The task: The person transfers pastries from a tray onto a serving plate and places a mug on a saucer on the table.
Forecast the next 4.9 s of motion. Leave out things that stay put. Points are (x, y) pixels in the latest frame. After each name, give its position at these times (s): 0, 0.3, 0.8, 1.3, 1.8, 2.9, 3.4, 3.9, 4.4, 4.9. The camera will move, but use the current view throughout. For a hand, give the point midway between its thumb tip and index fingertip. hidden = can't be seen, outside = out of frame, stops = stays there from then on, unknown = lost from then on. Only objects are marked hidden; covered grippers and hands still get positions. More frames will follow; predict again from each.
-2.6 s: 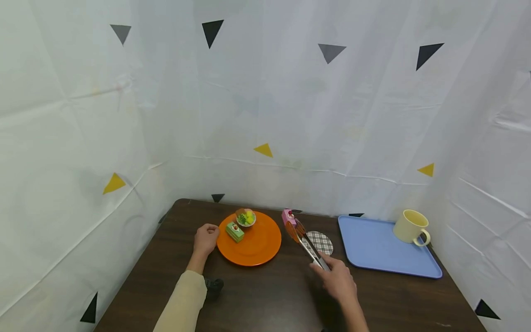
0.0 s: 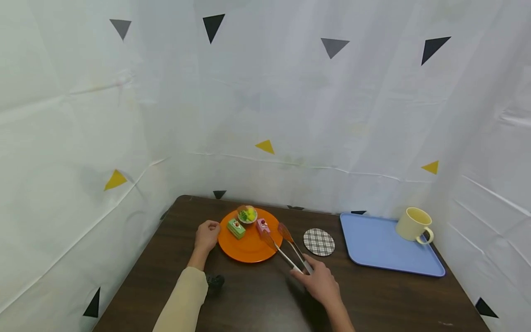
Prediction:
metal serving tongs: (291, 255) (299, 254) (330, 252) (357, 256) (381, 267) (407, 284) stops
right hand: (298, 257) (305, 256) (331, 253) (356, 257) (381, 267) (405, 288) (408, 291) (409, 293) (407, 292) (411, 290)

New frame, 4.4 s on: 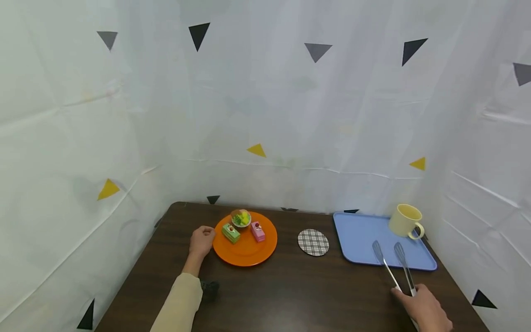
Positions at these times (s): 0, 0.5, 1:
left hand: (219, 228) (216, 228) (221, 217)
right hand: (400, 287) (404, 286) (414, 277)

